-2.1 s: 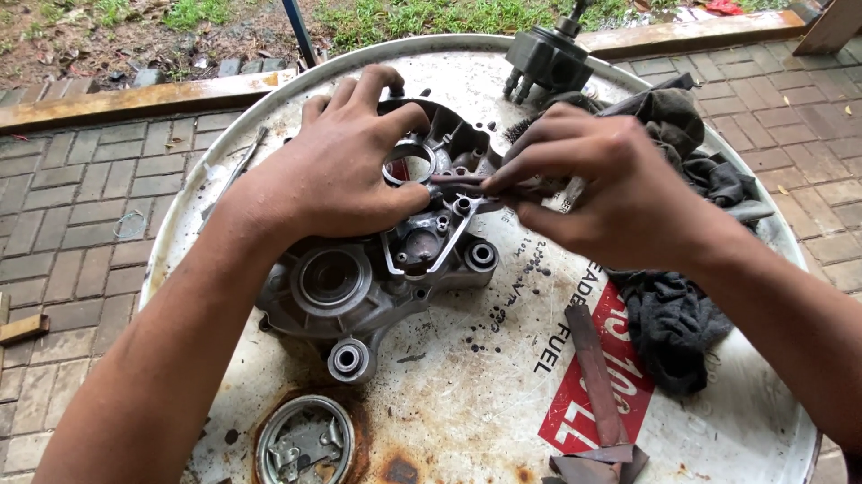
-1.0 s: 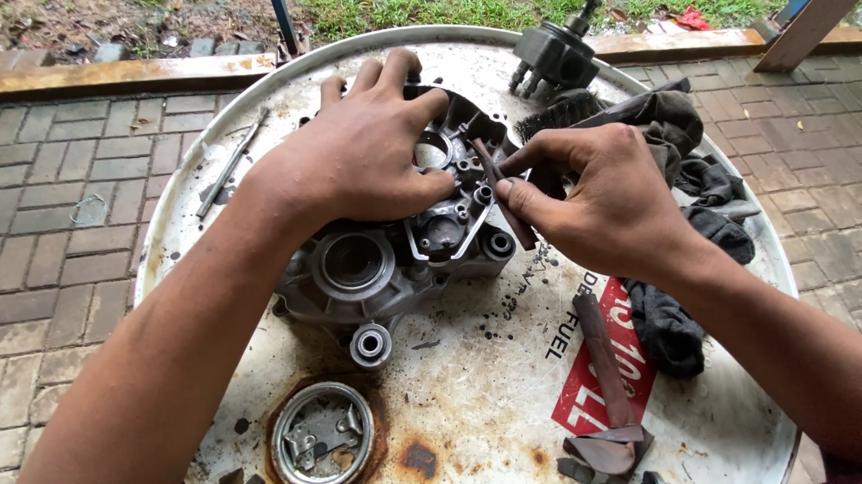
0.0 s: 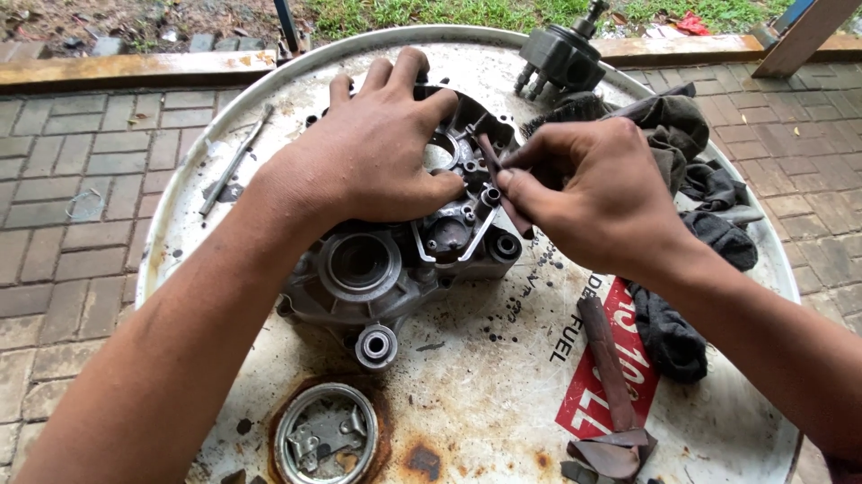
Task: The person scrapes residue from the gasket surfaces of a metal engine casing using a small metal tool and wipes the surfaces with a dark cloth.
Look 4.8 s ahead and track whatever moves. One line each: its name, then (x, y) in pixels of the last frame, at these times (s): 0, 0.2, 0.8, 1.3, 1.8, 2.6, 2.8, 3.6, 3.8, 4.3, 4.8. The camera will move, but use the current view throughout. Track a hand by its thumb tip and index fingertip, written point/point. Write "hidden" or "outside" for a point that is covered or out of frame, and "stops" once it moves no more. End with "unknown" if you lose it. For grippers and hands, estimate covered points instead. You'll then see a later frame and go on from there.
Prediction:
folded reddish-brown sandpaper strip: (502, 184) (501, 180) (501, 183) (501, 184) (503, 176) (494, 189) (494, 176) (494, 183) (499, 201) (519, 166) (524, 172)
left hand: (459, 182)/(455, 105) (460, 181)/(455, 104) (456, 182)/(451, 108) (459, 182)/(453, 108) (458, 183)/(452, 110) (455, 178)/(447, 111) (456, 181)/(453, 115) (457, 183)/(452, 113) (459, 179)/(443, 114) (490, 184)/(494, 135) (502, 180)/(489, 167)
right hand: (491, 181)/(495, 185) (496, 178)/(500, 183) (496, 180)/(497, 177) (503, 184)/(503, 184) (504, 175)/(501, 166) (498, 187)/(491, 183) (494, 177)/(491, 171) (496, 183)/(494, 180) (500, 211)/(497, 210) (532, 181)/(532, 178) (516, 190)/(517, 165)

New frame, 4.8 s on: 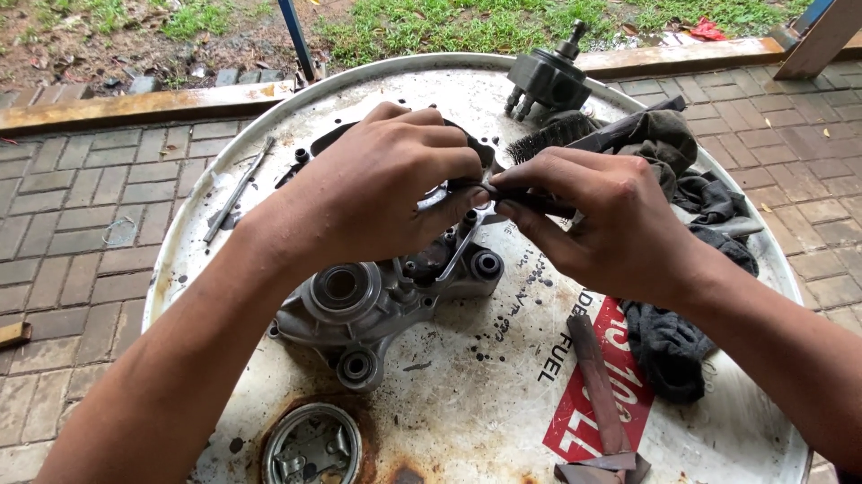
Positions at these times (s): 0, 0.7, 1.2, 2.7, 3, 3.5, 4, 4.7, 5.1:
folded reddish-brown sandpaper strip: (504, 194) (504, 201) (499, 195) (502, 166) (504, 165) (497, 175) (475, 202) (469, 219) (465, 216)
grey metal engine casing: (384, 255) (384, 255) (384, 255) (384, 255) (384, 255) (384, 255) (384, 255) (366, 251) (366, 250)
left hand: (484, 202)/(473, 189) (493, 204)/(485, 191) (490, 191)/(478, 183) (478, 165)/(473, 154) (475, 163)/(463, 153) (470, 184)/(466, 169) (456, 199)/(452, 192) stops
right hand: (497, 211)/(496, 187) (500, 210)/(508, 197) (509, 193)/(510, 189) (509, 189)/(519, 178) (514, 188)/(538, 174) (513, 187)/(520, 165) (491, 216)/(495, 215) (479, 247)/(479, 231) (482, 253)/(477, 241)

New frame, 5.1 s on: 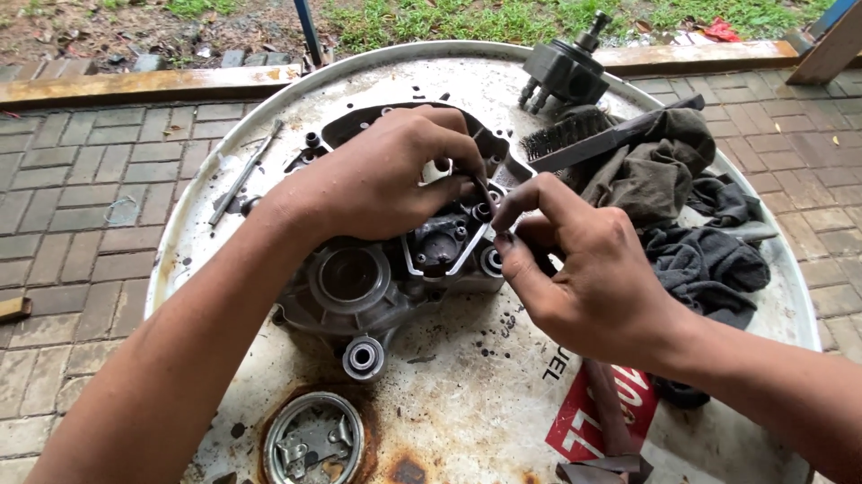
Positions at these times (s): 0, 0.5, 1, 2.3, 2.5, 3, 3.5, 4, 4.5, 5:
folded reddish-brown sandpaper strip: (489, 206) (490, 201) (489, 197) (485, 212) (485, 196) (482, 201) (480, 211) (480, 202) (482, 189) (505, 167)
left hand: (475, 191)/(482, 180) (473, 181)/(474, 176) (469, 177)/(475, 172) (459, 188)/(450, 193) (453, 177)/(431, 185) (457, 176)/(416, 179) (460, 181)/(432, 186) (452, 184)/(422, 184) (460, 175)/(423, 178) (479, 151)/(457, 153)
right hand: (505, 244)/(501, 231) (502, 237)/(500, 226) (506, 237)/(501, 228) (487, 271)/(475, 263) (501, 235)/(491, 224) (495, 235)/(486, 229) (484, 263)/(475, 249) (494, 244)/(487, 240) (506, 218)/(491, 212) (530, 189)/(518, 165)

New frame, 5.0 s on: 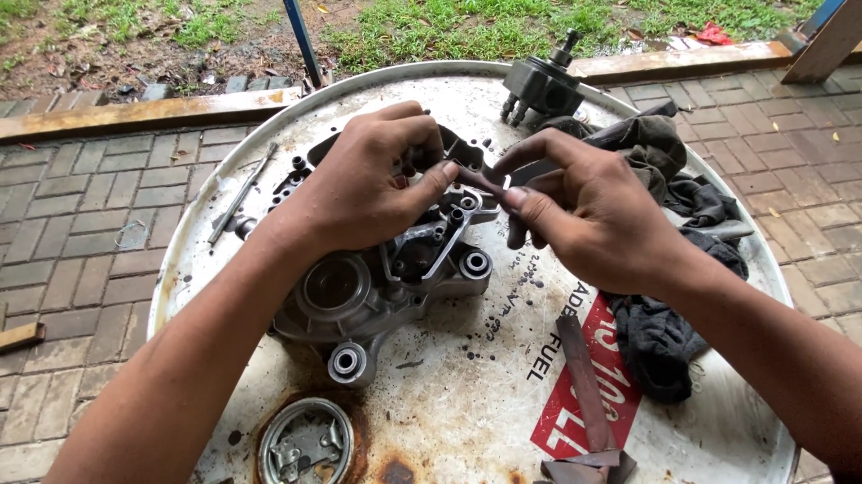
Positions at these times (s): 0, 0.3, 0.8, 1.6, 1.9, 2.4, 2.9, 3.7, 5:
folded reddish-brown sandpaper strip: (482, 183) (481, 197) (465, 195) (463, 212) (460, 232) (464, 218) (463, 222) (469, 205) (469, 202)
grey metal engine casing: (376, 245) (379, 245) (370, 245) (361, 248) (355, 251) (360, 247) (362, 244) (369, 245) (373, 242)
left hand: (456, 169)/(436, 172) (452, 165)/(423, 175) (449, 169)/(424, 174) (461, 187)/(435, 192) (466, 204)/(437, 199) (462, 194)/(437, 195) (463, 196)/(446, 194) (460, 183)/(435, 186) (459, 179)/(431, 189)
right hand: (506, 203)/(495, 180) (487, 232)/(483, 188) (496, 227)/(482, 213) (469, 248)/(480, 253) (462, 281)/(456, 266) (467, 262)/(463, 257) (464, 272)/(459, 261) (480, 237)/(482, 231) (489, 237)/(479, 224)

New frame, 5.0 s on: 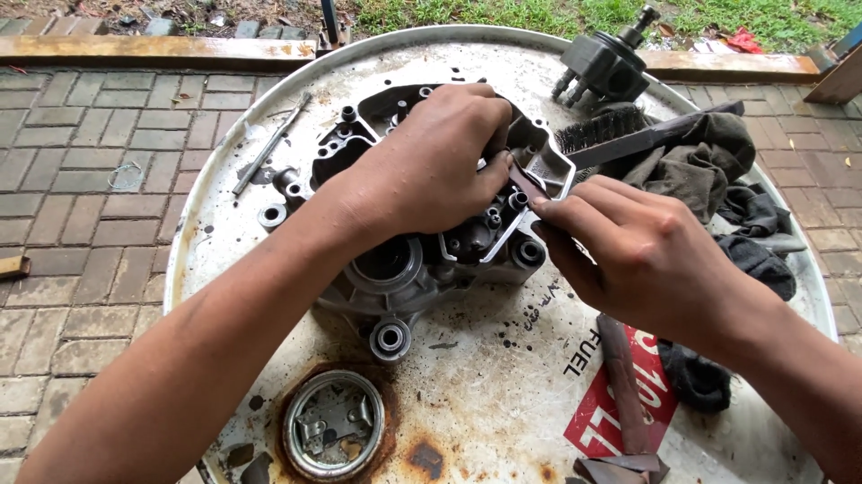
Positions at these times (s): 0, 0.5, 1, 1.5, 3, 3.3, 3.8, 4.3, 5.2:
folded reddish-brown sandpaper strip: (527, 186) (523, 188) (523, 187) (524, 194) (537, 217) (525, 227) (531, 216) (508, 253) (512, 251)
left hand: (515, 158)/(483, 166) (512, 157)/(477, 171) (507, 157)/(482, 167) (507, 158)/(477, 170) (526, 147)/(502, 137) (501, 156)/(480, 116) (499, 160)/(475, 121) stops
right hand: (546, 227)/(538, 212) (543, 238)/(533, 215) (542, 234)/(529, 220) (539, 233)/(527, 225) (538, 228)/(531, 205) (532, 244)/(522, 228) (535, 232)/(525, 215) (524, 284)/(501, 254) (497, 275)/(501, 256)

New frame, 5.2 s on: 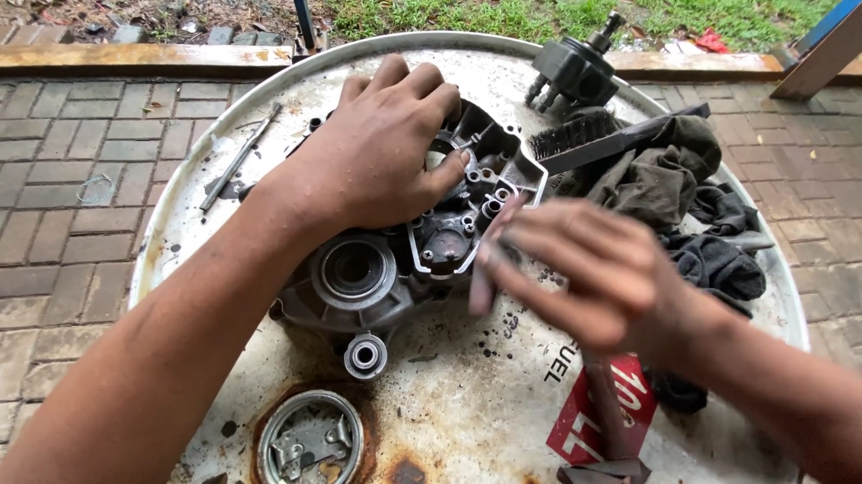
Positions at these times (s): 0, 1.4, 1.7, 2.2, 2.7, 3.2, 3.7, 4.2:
folded reddish-brown sandpaper strip: (492, 253) (500, 239) (492, 254) (518, 212) (511, 227) (493, 260) (509, 227) (515, 228)
right hand: (478, 276)/(480, 258) (511, 257)/(495, 243) (490, 271)/(483, 256) (504, 229)/(514, 209) (487, 248)/(505, 237) (476, 281)/(480, 267) (489, 251)/(507, 243) (502, 261)/(509, 242)

